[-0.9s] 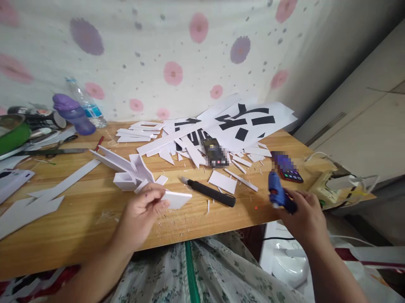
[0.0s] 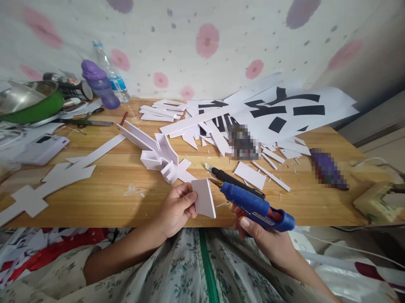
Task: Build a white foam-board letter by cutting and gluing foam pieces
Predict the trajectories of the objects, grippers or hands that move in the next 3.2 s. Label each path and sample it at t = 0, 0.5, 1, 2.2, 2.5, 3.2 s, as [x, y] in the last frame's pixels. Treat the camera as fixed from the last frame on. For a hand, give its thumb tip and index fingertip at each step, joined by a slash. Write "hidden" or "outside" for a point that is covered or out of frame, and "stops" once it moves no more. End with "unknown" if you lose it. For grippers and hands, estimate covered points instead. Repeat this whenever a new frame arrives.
small white foam-board rectangle: [203, 198] [204, 198] [204, 197] [229, 225] [219, 218] [90, 188]
blue hot glue gun: [256, 207] [256, 209] [257, 210] [252, 202] [252, 199] [245, 194]
left hand: [199, 191]/[196, 194] [199, 193]/[196, 194] [200, 193]/[196, 194] [222, 211]/[222, 211] [211, 208]/[213, 207] [86, 186]/[72, 198]
right hand: [239, 217]/[239, 214] [238, 218]/[242, 222] [237, 218]/[240, 220] [251, 210]/[233, 221] [253, 208]/[233, 215] [238, 204]/[229, 206]

